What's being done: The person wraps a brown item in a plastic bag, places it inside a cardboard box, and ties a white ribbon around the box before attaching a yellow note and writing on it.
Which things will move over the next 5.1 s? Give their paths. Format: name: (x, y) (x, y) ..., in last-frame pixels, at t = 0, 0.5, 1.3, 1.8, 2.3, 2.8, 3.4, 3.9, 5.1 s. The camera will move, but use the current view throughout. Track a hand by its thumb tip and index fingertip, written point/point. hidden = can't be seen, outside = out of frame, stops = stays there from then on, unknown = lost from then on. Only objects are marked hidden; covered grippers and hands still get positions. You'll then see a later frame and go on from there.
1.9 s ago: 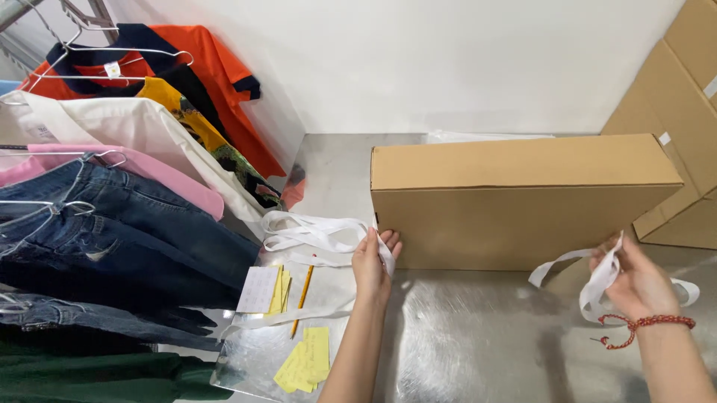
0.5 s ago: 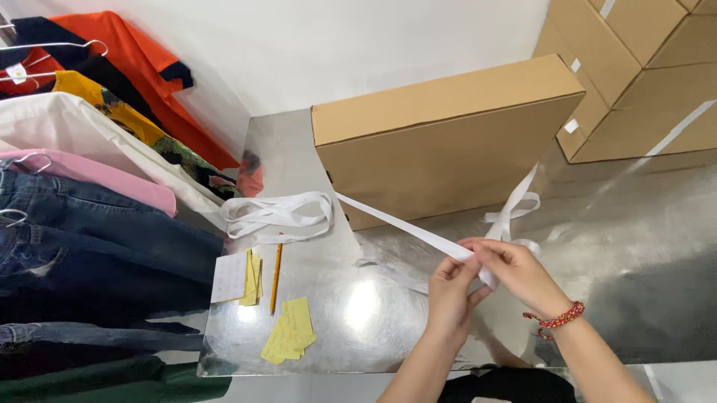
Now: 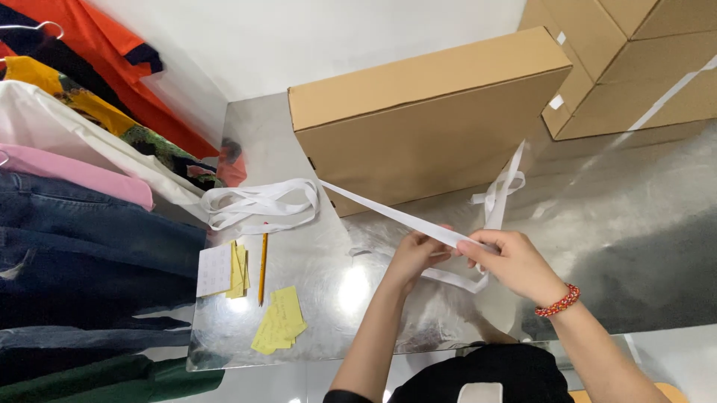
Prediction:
white ribbon: (459, 241) (465, 265) (433, 241) (432, 247) (444, 233) (460, 203) (425, 185) (425, 188) (427, 213)
left hand: (447, 239)/(449, 235) (483, 212)/(482, 193) (420, 226)/(449, 225) (432, 231)/(454, 238) (445, 220)/(467, 216) (475, 189)/(463, 209) (420, 164)/(451, 176) (423, 170)/(448, 177) (413, 209)/(415, 198)
right hand: (465, 248)/(465, 261) (459, 273)/(464, 287) (489, 217)/(477, 217) (493, 177)/(483, 176) (463, 199)/(460, 193) (444, 238)/(445, 235) (541, 290)/(525, 319) (562, 209)/(560, 202) (455, 226)/(468, 235)

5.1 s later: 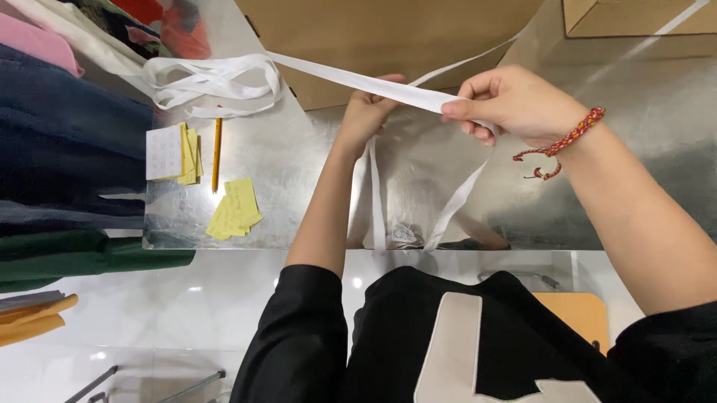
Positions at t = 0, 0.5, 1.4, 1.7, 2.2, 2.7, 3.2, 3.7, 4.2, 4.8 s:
white ribbon: (417, 97) (418, 97) (435, 75) (432, 83) (441, 90) (427, 87) (419, 97) (420, 90) (413, 90) (412, 84)
left hand: (400, 95)/(404, 83) (406, 104)/(407, 105) (278, 208)/(281, 206) (386, 133)/(382, 117) (430, 97)/(430, 107) (423, 86)/(416, 100) (412, 90)/(405, 110) (411, 85)/(409, 108) (404, 85)/(403, 104) (407, 90)/(402, 103)
right hand: (448, 111)/(461, 123) (453, 107)/(451, 111) (442, 64)/(453, 70) (439, 70)/(448, 78) (459, 81)/(462, 80) (469, 96)/(471, 96) (513, 37)/(498, 42) (535, 8)/(523, 8) (476, 32)/(468, 37) (407, 88)/(409, 85)

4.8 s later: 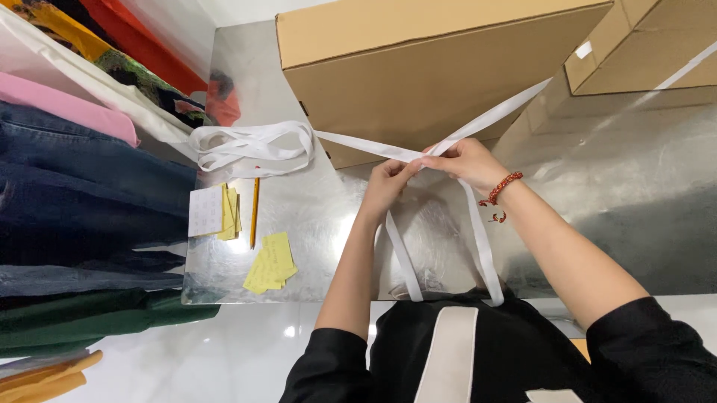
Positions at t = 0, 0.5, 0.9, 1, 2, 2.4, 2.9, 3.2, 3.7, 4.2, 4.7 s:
flat brown cardboard box: (435, 73) (435, 73) (435, 73) (435, 73) (435, 73) (435, 73) (435, 73) (435, 73) (435, 73) (435, 73) (443, 59)
white ribbon: (426, 158) (423, 158) (423, 157) (419, 156) (425, 164) (433, 156) (435, 150) (438, 142) (438, 135) (423, 116) (424, 118)
left hand: (421, 163)/(416, 174) (411, 169)/(413, 170) (399, 177)/(413, 173) (401, 162)/(414, 156) (409, 112)/(409, 135) (436, 103)/(427, 106) (429, 56)/(419, 61) (438, 31)/(428, 45) (438, 15)/(426, 33) (413, 9)/outside (458, 60)/outside
right hand: (421, 163)/(422, 158) (427, 158)/(431, 159) (426, 155)/(434, 161) (426, 155)/(434, 162) (438, 164)/(443, 172) (438, 162)/(442, 168) (439, 155)/(431, 164) (439, 163)/(431, 168) (436, 165)/(431, 167) (422, 160)/(417, 166) (416, 166)/(415, 171)

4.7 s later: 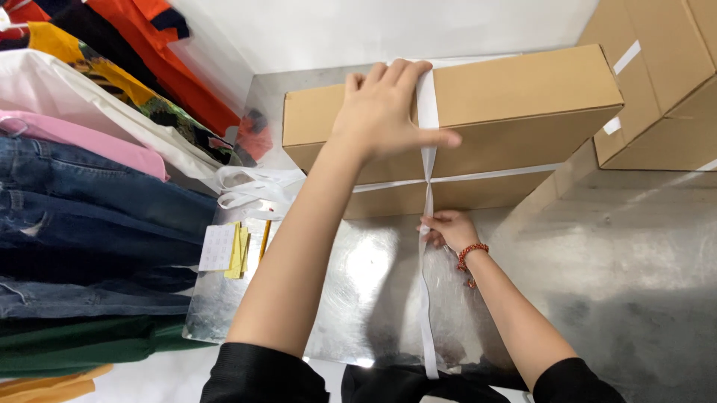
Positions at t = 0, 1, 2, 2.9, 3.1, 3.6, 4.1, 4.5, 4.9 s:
flat brown cardboard box: (446, 134) (433, 99) (413, 282) (435, 239) stops
white ribbon: (429, 180) (419, 142) (389, 224) (431, 238) (432, 236) (433, 234) (430, 237) (434, 237) (428, 239)
left hand: (457, 142)/(424, 64) (409, 68)/(374, 17) (393, 328)/(387, 268) (446, 324)/(451, 302) (436, 308)/(438, 286) (434, 284)/(451, 268) (427, 256)/(409, 232) (428, 215)/(414, 213) (414, 171)/(408, 173)
right hand: (423, 219)/(422, 224) (435, 201)/(440, 210) (464, 133)/(427, 138) (453, 284)/(443, 277) (462, 301)/(451, 302) (467, 294)/(456, 297) (434, 184)/(432, 153) (428, 177)/(420, 162) (429, 174)/(422, 171)

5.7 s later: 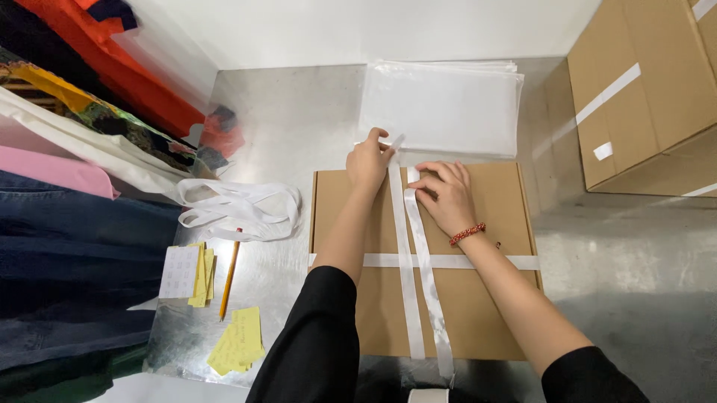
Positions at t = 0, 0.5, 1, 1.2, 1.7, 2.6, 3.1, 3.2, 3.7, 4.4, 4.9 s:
left hand: (391, 153)/(384, 139) (412, 247)/(387, 225) (414, 246)/(402, 247) (415, 240)/(403, 241) (407, 237)/(401, 235) (402, 232)/(395, 233) (398, 229)/(391, 230) (398, 229)/(389, 224) (433, 290)/(426, 277) (432, 296)/(427, 295) (418, 285)/(404, 271)
right hand: (416, 192)/(410, 190) (417, 189)/(412, 187) (423, 185)/(418, 185) (422, 184)/(416, 185) (426, 240)/(415, 231) (460, 212)/(459, 205) (435, 197)/(437, 196) (430, 209)/(436, 205) (429, 230)/(435, 225) (443, 299)/(433, 279) (453, 320)/(443, 321)

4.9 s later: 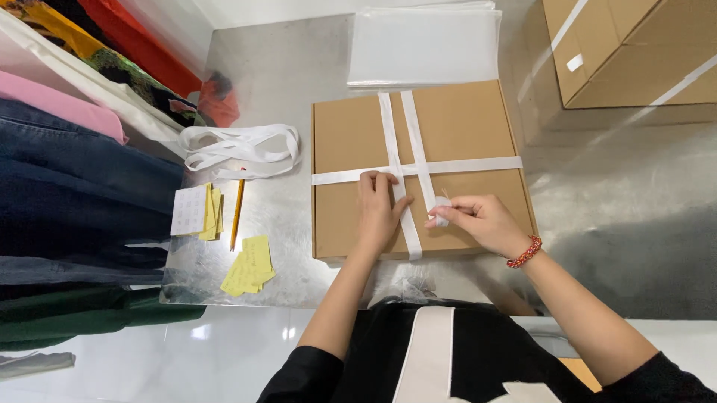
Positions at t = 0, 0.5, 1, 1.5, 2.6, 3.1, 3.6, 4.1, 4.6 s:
left hand: (408, 200)/(394, 186) (410, 189)/(394, 180) (418, 237)/(413, 231) (372, 184)/(375, 184) (404, 160)/(390, 136) (408, 85)/(400, 81) (445, 250)/(432, 201) (423, 272)/(437, 221) (425, 244)/(434, 238)
right hand: (438, 212)/(431, 218) (443, 229)/(434, 235) (408, 159)/(401, 147) (431, 222)/(411, 223) (420, 198)/(406, 193) (406, 154)/(409, 148) (404, 105)/(403, 102) (389, 98)/(391, 99) (384, 94)/(392, 95)

